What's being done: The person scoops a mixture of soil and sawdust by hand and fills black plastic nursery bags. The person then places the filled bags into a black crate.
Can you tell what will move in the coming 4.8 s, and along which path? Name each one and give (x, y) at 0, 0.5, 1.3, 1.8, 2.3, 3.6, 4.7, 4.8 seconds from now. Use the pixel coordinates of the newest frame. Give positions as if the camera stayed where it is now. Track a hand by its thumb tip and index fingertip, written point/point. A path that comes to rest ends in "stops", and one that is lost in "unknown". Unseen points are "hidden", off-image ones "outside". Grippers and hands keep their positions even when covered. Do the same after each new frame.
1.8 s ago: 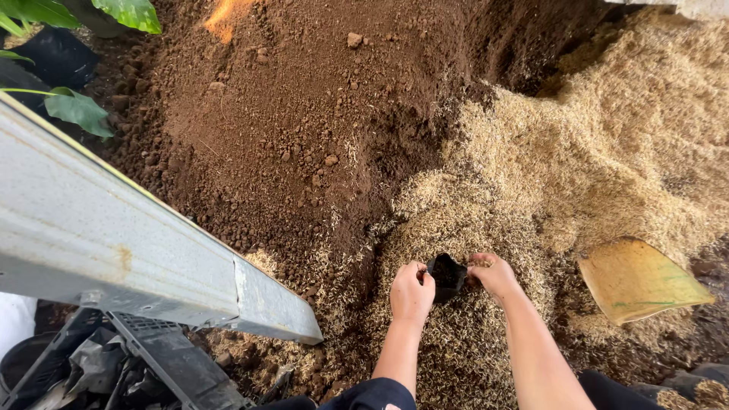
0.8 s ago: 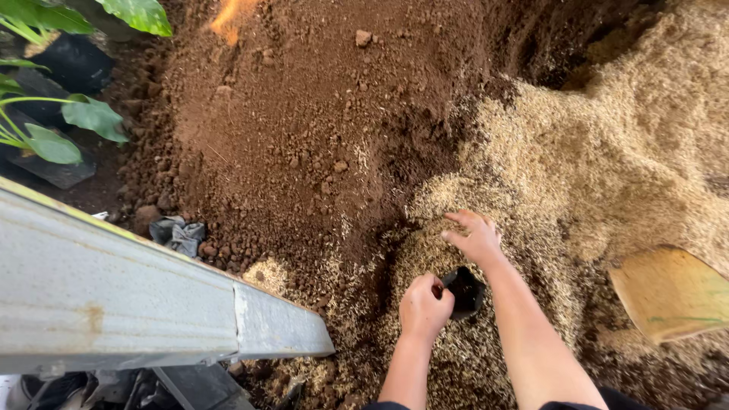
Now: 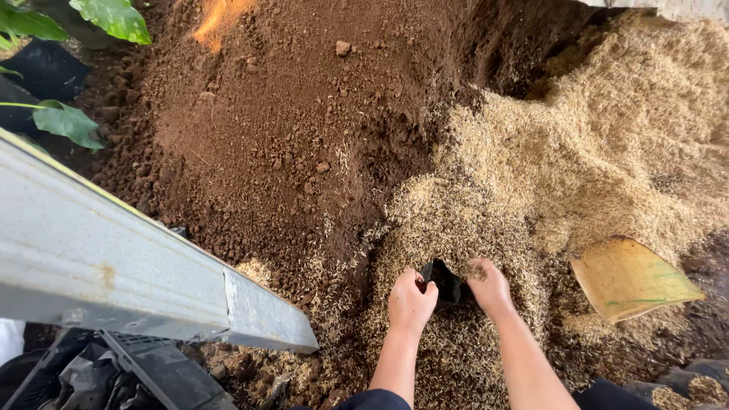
left hand: (429, 282)/(420, 285) (425, 279)/(421, 283) (430, 283)/(426, 286) (440, 304)/(434, 313) (432, 285)/(431, 290) (441, 286)/(428, 280) (429, 279)/(424, 278) (429, 278)/(424, 278)
right hand: (464, 279)/(466, 260) (448, 267)/(446, 252) (465, 300)/(465, 273) (456, 266)/(458, 261) (463, 286)/(460, 278) (468, 292)/(478, 293) (441, 248)/(451, 229) (438, 253)/(450, 229)

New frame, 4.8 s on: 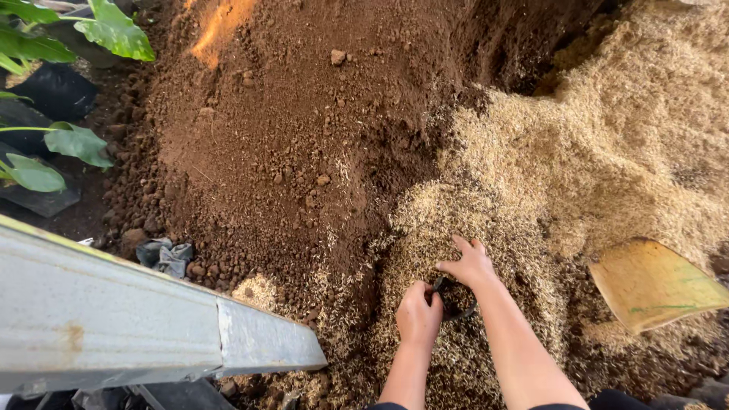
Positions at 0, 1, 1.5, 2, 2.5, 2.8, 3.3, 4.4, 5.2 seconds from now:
black plastic nursery bag: (456, 298) (458, 299) (462, 299) (454, 296) (440, 297) (457, 300) stops
left hand: (434, 294)/(429, 293) (445, 294)/(439, 275) (445, 284)/(444, 280) (442, 294)/(432, 277) (436, 289)/(427, 285) (445, 299)/(430, 297) (441, 299)/(432, 300) (432, 285)/(427, 286) (437, 284)/(433, 287)
right hand: (444, 265)/(456, 240) (461, 281)/(454, 264) (471, 277)/(463, 268) (451, 248)/(458, 232) (418, 238)/(422, 217) (465, 251)/(455, 238) (478, 245)/(490, 243) (465, 234)/(458, 238) (473, 255)/(471, 235)

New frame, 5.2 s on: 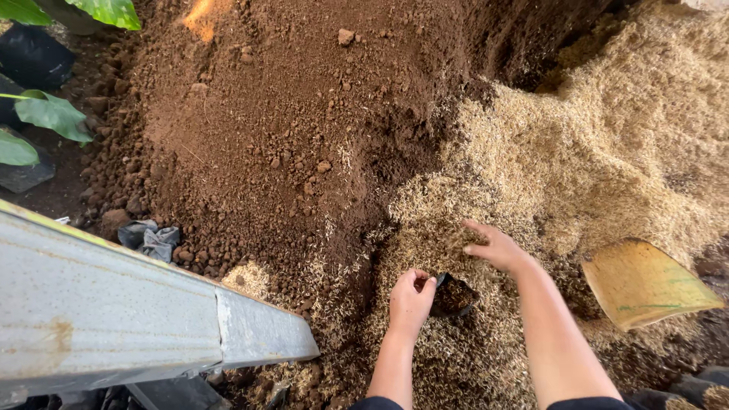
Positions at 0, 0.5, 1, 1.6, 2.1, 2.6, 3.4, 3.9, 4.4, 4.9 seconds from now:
left hand: (433, 278)/(428, 280) (441, 280)/(437, 284) (440, 269)/(433, 270) (438, 307)/(416, 301) (440, 300)/(440, 304) (446, 309)/(444, 311) (443, 293)/(434, 290) (432, 305)/(420, 300) (442, 299)/(442, 299) (427, 290)/(426, 292)
right hand: (469, 250)/(467, 230) (481, 277)/(483, 255) (488, 258)/(489, 255) (457, 268)/(468, 250) (456, 312)/(448, 291) (451, 321)/(449, 303) (471, 304)/(488, 304) (459, 289)/(456, 280) (448, 331)/(447, 303) (454, 322)/(441, 308)

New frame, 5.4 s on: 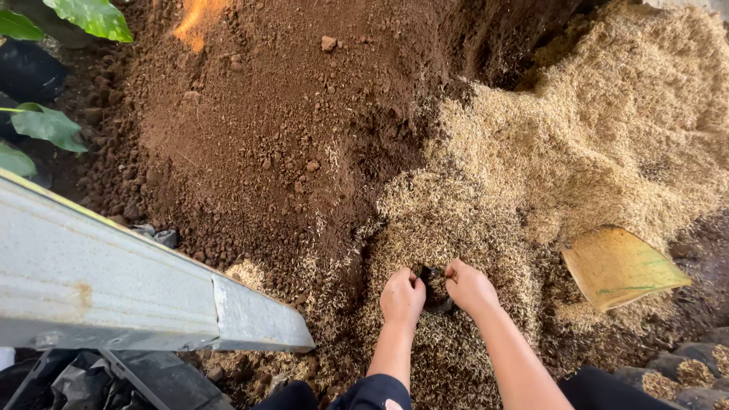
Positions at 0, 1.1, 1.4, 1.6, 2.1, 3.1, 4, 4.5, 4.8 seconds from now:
left hand: (418, 279)/(414, 282) (421, 297)/(415, 293) (423, 287)/(414, 290) (433, 279)/(413, 281) (425, 294)/(413, 299) (429, 287)/(416, 294) (419, 286)/(416, 285) (421, 286)/(415, 283) (426, 276)/(419, 272)
right hand: (446, 283)/(450, 278) (442, 264)/(442, 264) (446, 277)/(430, 275) (470, 268)/(461, 261) (454, 260)/(454, 250) (457, 265)/(477, 254) (458, 272)/(447, 258) (440, 293)/(438, 283) (439, 275)/(450, 267)

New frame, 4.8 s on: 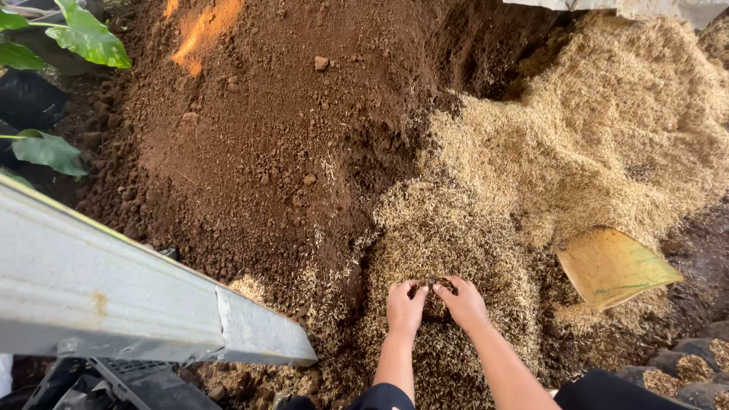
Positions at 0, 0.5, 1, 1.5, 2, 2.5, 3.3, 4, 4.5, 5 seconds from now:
left hand: (423, 288)/(416, 284) (429, 300)/(414, 310) (425, 303)/(413, 321) (423, 308)/(414, 310) (426, 307)/(415, 306) (436, 311)/(418, 316) (416, 302)/(414, 302) (425, 284)/(421, 286) (433, 300)/(415, 293) (428, 312)/(412, 293)
right hand: (436, 287)/(447, 278) (439, 302)/(453, 294) (454, 296)/(462, 278) (438, 282)/(435, 278) (433, 293)/(426, 287) (461, 307)/(454, 295) (430, 298)/(427, 294) (436, 285)/(442, 278) (440, 300)/(452, 284) (439, 305)/(452, 288)

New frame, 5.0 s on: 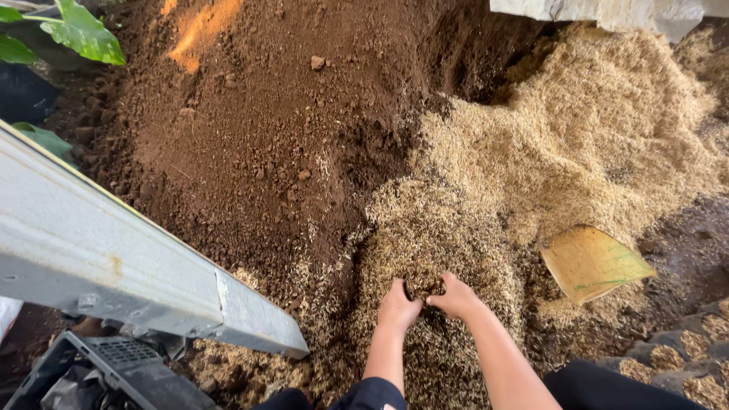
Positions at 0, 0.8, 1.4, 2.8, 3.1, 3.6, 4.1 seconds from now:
black plastic nursery bag: (424, 293) (424, 296) (418, 294) outside outside hidden hidden
left hand: (418, 303)/(403, 286) (411, 278)/(404, 283) (411, 269)/(404, 287) outside outside (678, 312)/(654, 319) (350, 316)/(333, 313)
right hand: (429, 298)/(441, 282) (419, 289)/(427, 265) (425, 315)/(414, 278) outside outside (684, 299)/(685, 277) (392, 290)/(361, 284)

